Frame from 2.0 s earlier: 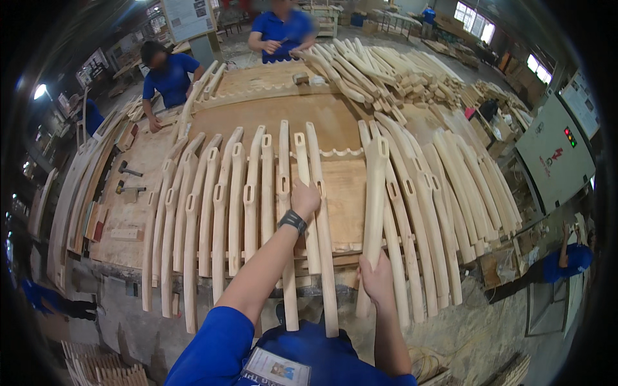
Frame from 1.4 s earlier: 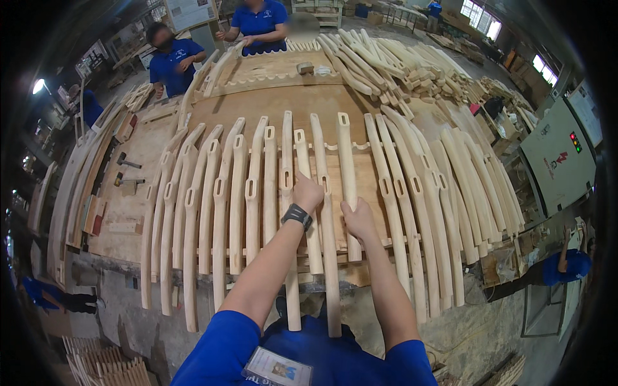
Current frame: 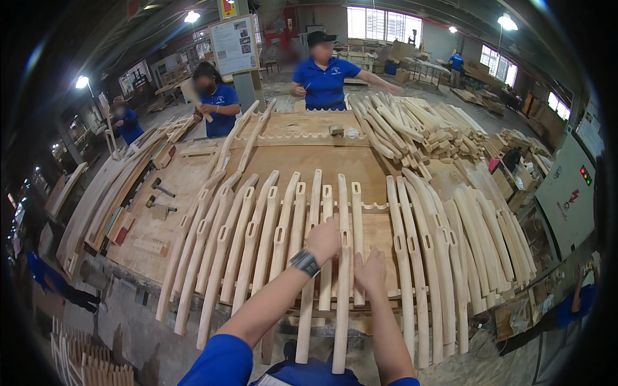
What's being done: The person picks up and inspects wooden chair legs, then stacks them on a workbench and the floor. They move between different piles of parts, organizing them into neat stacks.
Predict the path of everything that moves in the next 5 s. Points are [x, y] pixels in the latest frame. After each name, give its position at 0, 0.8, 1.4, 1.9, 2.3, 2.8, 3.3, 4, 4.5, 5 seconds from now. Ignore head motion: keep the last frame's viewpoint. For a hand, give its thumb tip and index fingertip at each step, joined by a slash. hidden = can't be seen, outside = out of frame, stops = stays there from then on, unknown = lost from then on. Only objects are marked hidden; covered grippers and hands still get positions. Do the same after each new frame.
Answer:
left hand: [338, 232]/[333, 225] [244, 345]/[265, 339] [160, 362]/[174, 351] [219, 371]/[223, 366] [271, 367]/[276, 373] outside outside outside outside outside
right hand: [360, 255]/[373, 248] [248, 356]/[247, 340] [191, 379]/[186, 367] [242, 377]/[242, 369] outside outside outside outside outside outside

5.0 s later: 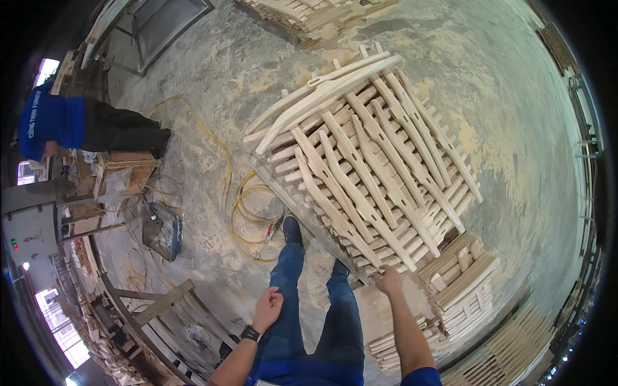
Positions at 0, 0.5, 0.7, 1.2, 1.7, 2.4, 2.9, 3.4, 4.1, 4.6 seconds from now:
bundle of curved wooden chair legs: [323, 95] [323, 95] [323, 95] [310, 126] [259, 185] [158, 356] hidden outside outside outside
left hand: [281, 297]/[277, 290] [298, 178]/[303, 176] [314, 146]/[322, 146] [299, 117]/[308, 115] [255, 190]/[267, 183] [150, 368]/[170, 351] unknown
right hand: [376, 275]/[381, 267] [344, 133]/[344, 117] [304, 111]/[302, 92] [287, 127]/[310, 117] [244, 184]/[268, 176] [182, 374]/[158, 348] outside outside outside outside

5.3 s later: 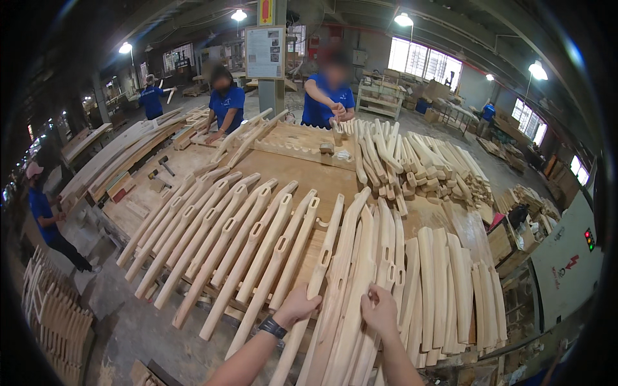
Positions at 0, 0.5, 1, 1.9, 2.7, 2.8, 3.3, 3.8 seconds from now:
bundle of curved wooden chair legs: [348, 278] [351, 333] stops
left hand: [318, 294]/[315, 290] [331, 335]/[331, 319] outside outside outside outside unknown
right hand: [364, 297]/[373, 286] [391, 347]/[398, 339] outside outside outside outside outside outside

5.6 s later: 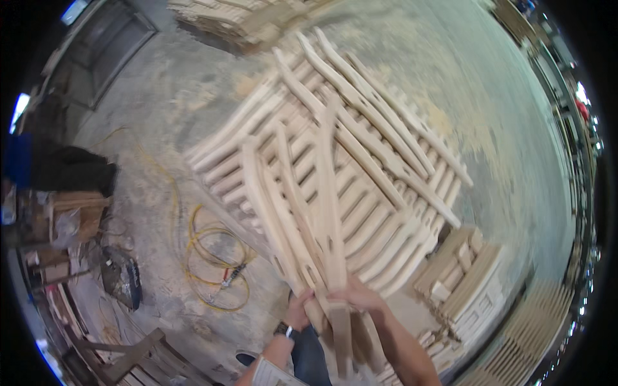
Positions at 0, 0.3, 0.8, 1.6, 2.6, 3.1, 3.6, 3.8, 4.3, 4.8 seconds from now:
bundle of curved wooden chair legs: [311, 246] [298, 334] hidden hidden hidden hidden hidden hidden hidden hidden
bundle of curved wooden chair legs: [384, 130] [384, 130] [384, 130] [384, 130] [384, 130] [384, 130] [384, 130] [384, 130] [365, 146] [363, 158]
left hand: [311, 290]/[317, 282] [318, 356]/[324, 334] unknown
right hand: [326, 296]/[328, 261] outside/[341, 348] unknown

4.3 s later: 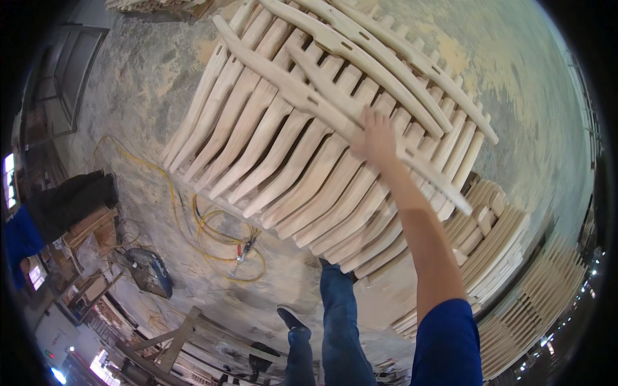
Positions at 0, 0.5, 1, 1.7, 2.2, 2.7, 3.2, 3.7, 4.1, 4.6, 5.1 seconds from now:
bundle of curved wooden chair legs: [348, 101] [349, 113] [335, 126] [334, 168] [344, 169] [335, 169] [336, 182] [307, 267] outside outside outside
left hand: [262, 352]/[269, 354] [261, 349]/[268, 351] [247, 351]/[256, 351] [300, 294]/[308, 295] [318, 252]/[321, 247] [339, 209]/[330, 209] [317, 203]/[339, 189] [319, 352]/[324, 308] outside outside outside
right hand: [355, 143]/[368, 105] [384, 87]/[400, 54] [374, 128]/[390, 90] [405, 201]/[414, 176] [438, 106]/[443, 83] [407, 193]/[406, 172] [349, 172]/[359, 174] [377, 318]/[379, 273] outside outside outside

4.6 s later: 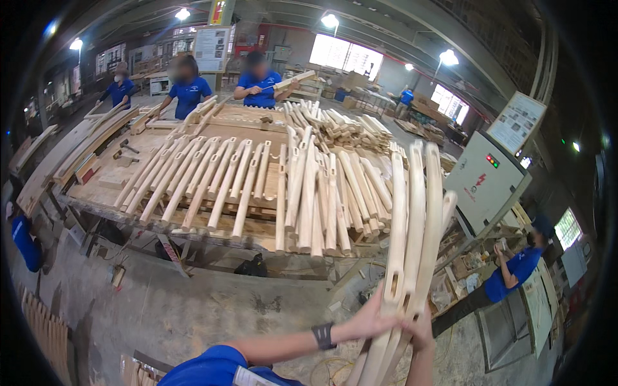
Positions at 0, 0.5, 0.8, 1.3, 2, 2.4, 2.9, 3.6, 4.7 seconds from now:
bundle of curved wooden chair legs: [406, 280] [346, 175] [332, 166] [341, 152] [345, 146] [349, 147] [350, 157] [360, 167] [337, 189]
left hand: [404, 318]/[395, 275] [343, 160]/[349, 163] [327, 153]/[329, 153] [320, 167]/[312, 165] [304, 198]/[300, 177] [298, 223]/[287, 209] [292, 252]/[279, 233] [307, 265]/[306, 253] [272, 312]/[295, 343]
right hand: [400, 322]/[410, 291] [352, 169]/[343, 168] [332, 152]/[325, 154] [336, 189]/[346, 177] [323, 185]/[332, 172] [309, 192]/[317, 180] [332, 238]/[338, 220] [332, 253]/[332, 247] outside

